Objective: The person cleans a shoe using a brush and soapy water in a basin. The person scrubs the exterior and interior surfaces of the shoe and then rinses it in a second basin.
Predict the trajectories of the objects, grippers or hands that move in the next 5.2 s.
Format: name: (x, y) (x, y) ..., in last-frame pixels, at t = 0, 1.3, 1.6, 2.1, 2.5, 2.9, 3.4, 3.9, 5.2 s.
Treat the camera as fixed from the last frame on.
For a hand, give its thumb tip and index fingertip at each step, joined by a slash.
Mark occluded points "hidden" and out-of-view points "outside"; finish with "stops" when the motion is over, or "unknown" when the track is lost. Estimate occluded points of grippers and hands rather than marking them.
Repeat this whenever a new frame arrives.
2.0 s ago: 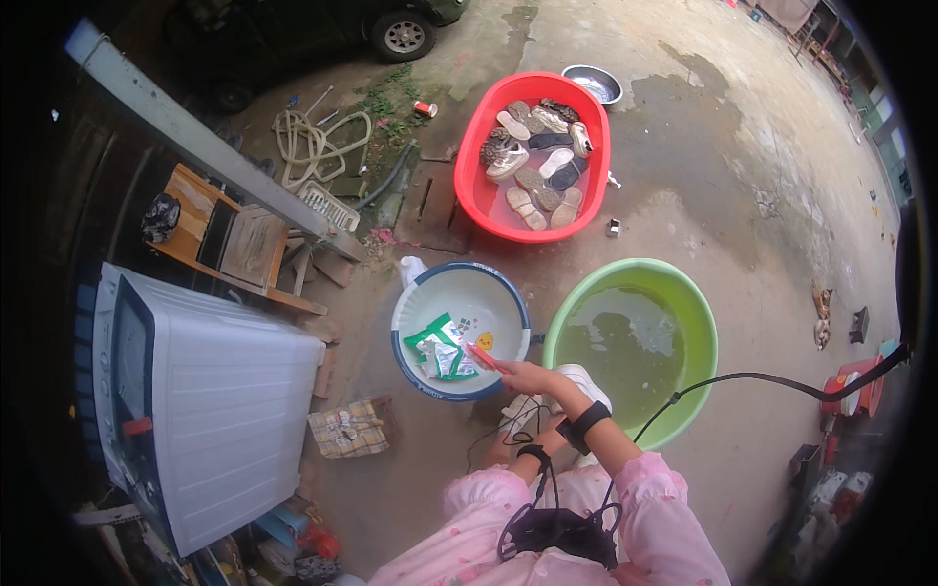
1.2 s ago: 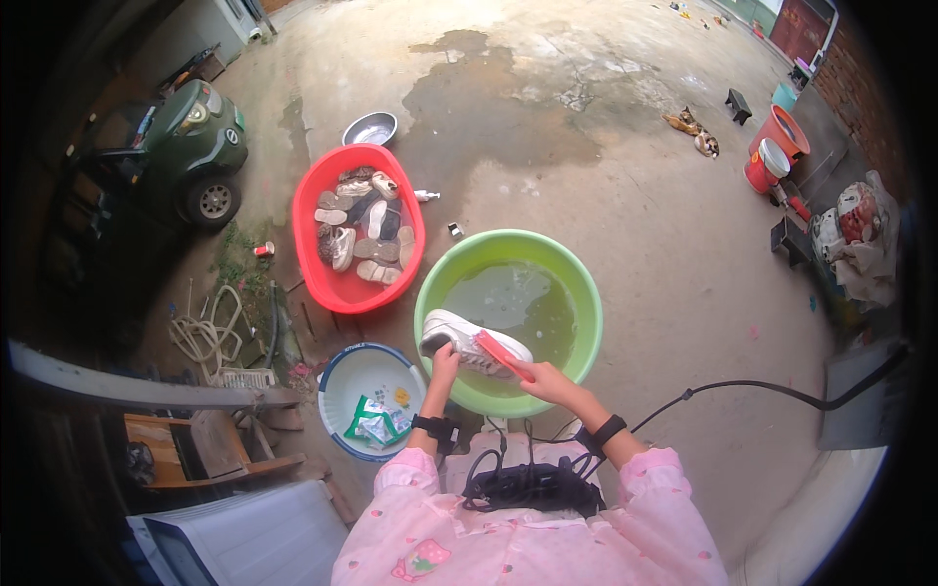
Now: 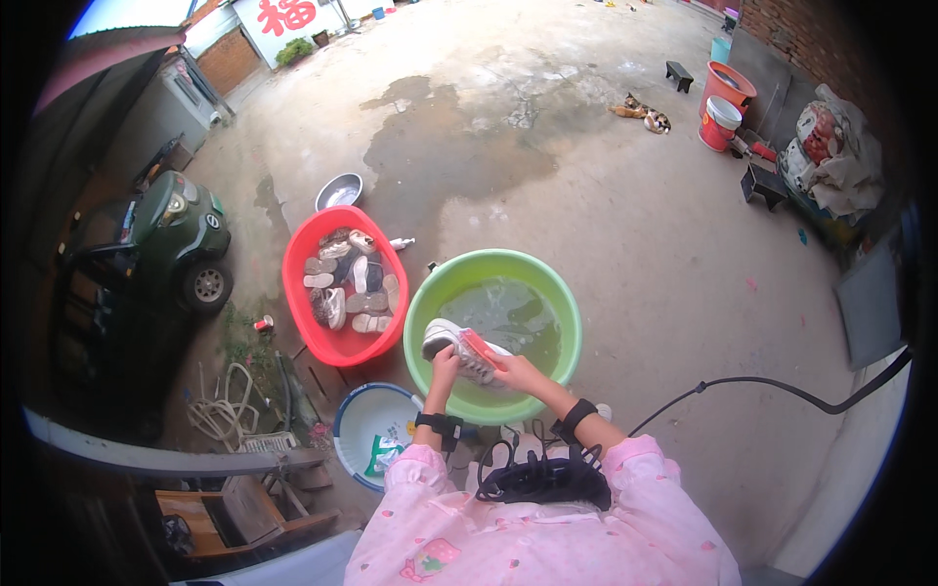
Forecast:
white sneaker: (465, 352) (471, 393) (471, 393) (468, 388) (461, 390) stops
red scrub brush: (482, 349) (485, 403) (486, 403) (485, 403) (464, 399) (447, 396) (448, 387) (451, 386) (466, 400)
left hand: (459, 356)/(466, 351) (477, 409)/(473, 412) (485, 411)/(478, 415) (457, 397)/(456, 400) (441, 396)/(448, 398) stops
right hand: (495, 368)/(486, 347) (501, 419)/(489, 401) (502, 421)/(492, 402) (508, 420)/(492, 402) (488, 416)/(471, 396) (468, 412)/(455, 394) (467, 403)/(457, 388) (479, 401)/(461, 385) (493, 412)/(478, 396)

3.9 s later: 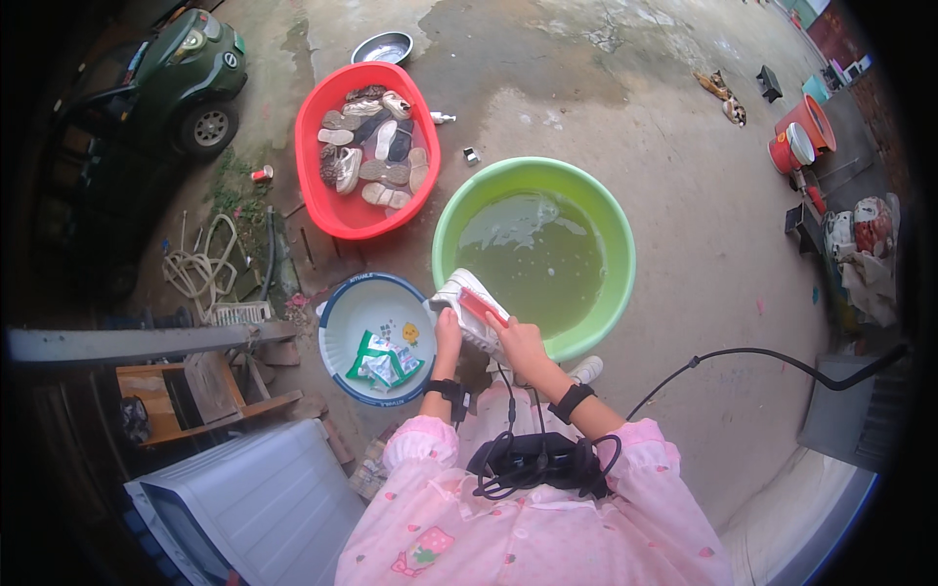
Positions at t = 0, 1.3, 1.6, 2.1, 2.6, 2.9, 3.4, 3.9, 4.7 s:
white sneaker: (471, 308) (477, 309) (474, 307) (476, 310) (483, 313) (479, 310) (479, 311) (482, 314) (491, 320)
red scrub brush: (481, 308) (493, 329) (483, 319) (480, 311) (493, 324) (484, 306) (480, 312) stops
right hand: (506, 335)/(493, 310) (518, 352)/(507, 329) (511, 342)/(498, 319) (504, 333)/(494, 309) (513, 345)/(504, 321) (506, 333)/(498, 307) (508, 342)/(497, 316) stops

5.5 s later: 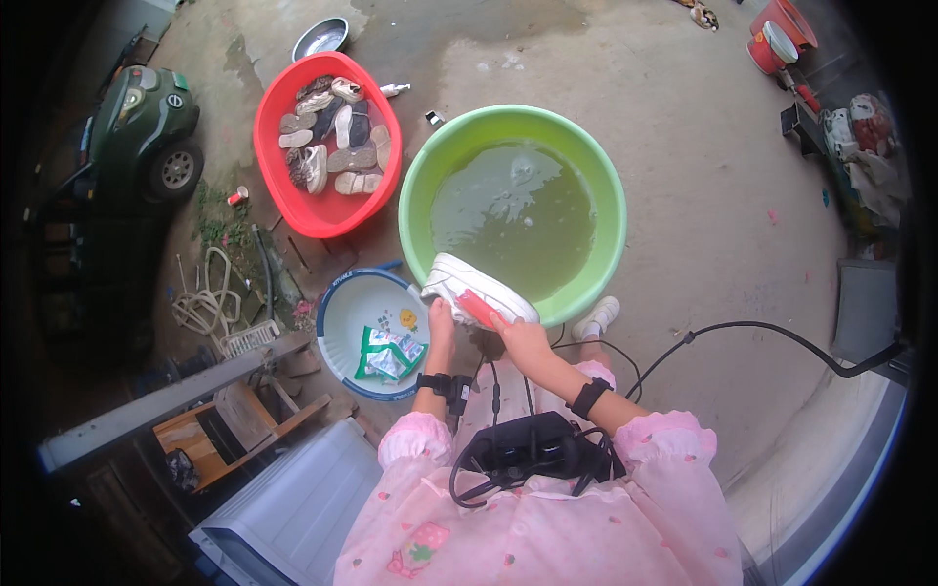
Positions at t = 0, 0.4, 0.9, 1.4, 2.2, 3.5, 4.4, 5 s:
red scrub brush: (481, 311) (497, 317) (531, 304) (557, 302) (543, 281) (550, 252) (466, 297) (388, 392)
left hand: (446, 298)/(454, 295) (437, 294)/(443, 298) (461, 300)/(450, 294) (474, 304)/(462, 290) (473, 285)/(465, 277) (501, 296)/(483, 299) (487, 313)/(468, 308) (496, 322)/(474, 303)
right hand: (499, 326)/(485, 301) (531, 341)/(516, 315) (558, 330)/(544, 304) (581, 329)/(570, 305) (557, 296)/(550, 286) (577, 273)/(569, 249) (489, 318)/(474, 294) (409, 389)/(409, 387)

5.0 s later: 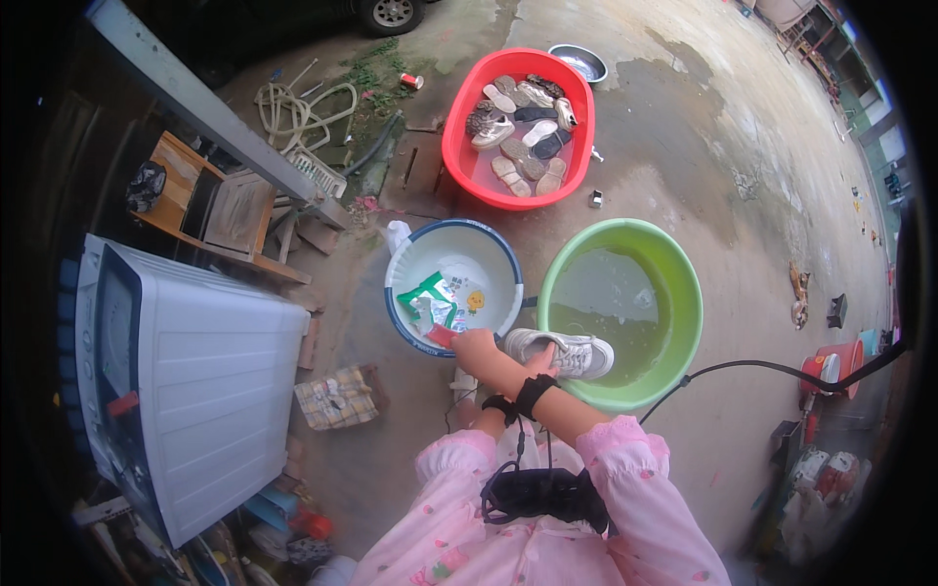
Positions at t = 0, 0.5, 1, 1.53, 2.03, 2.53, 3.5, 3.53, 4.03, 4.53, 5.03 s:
white sneaker: (561, 353) (566, 362) (567, 364) (572, 367) (580, 379) (550, 361) stops
red scrub brush: (443, 337) (438, 324) (442, 334) (441, 331) (468, 304) (608, 376) (583, 395) stops
left hand: (563, 371)/(557, 344) (566, 373)/(569, 358) (562, 378)/(568, 368) (561, 374)/(566, 368) (555, 371)/(557, 360) (556, 358)/(548, 349) stops
right hand: (464, 351)/(463, 350) (453, 343)/(451, 339) (450, 345)/(453, 346) (450, 339)/(453, 340) (495, 316)/(489, 315) (612, 410)/(607, 392) (562, 416)/(580, 406) (564, 413)/(583, 403) (562, 406)/(578, 395) unknown

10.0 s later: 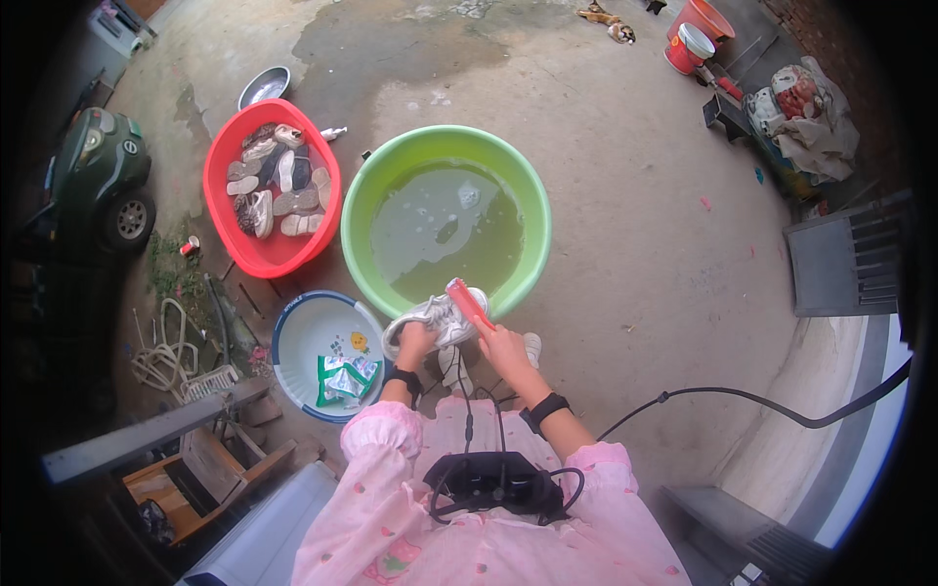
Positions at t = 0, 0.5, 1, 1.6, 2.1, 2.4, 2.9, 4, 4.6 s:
red scrub brush: (469, 306) (468, 314) (481, 332) (485, 321) (476, 320) (491, 327) (487, 333) (471, 317) (473, 304)
right hand: (486, 342)/(483, 319) (485, 346)/(482, 324) (495, 360)/(490, 337) (498, 351)/(494, 330) (488, 349)/(484, 328) (502, 353)/(496, 331) (498, 358)/(496, 336) (478, 350)/(478, 327) (487, 335)/(484, 314)

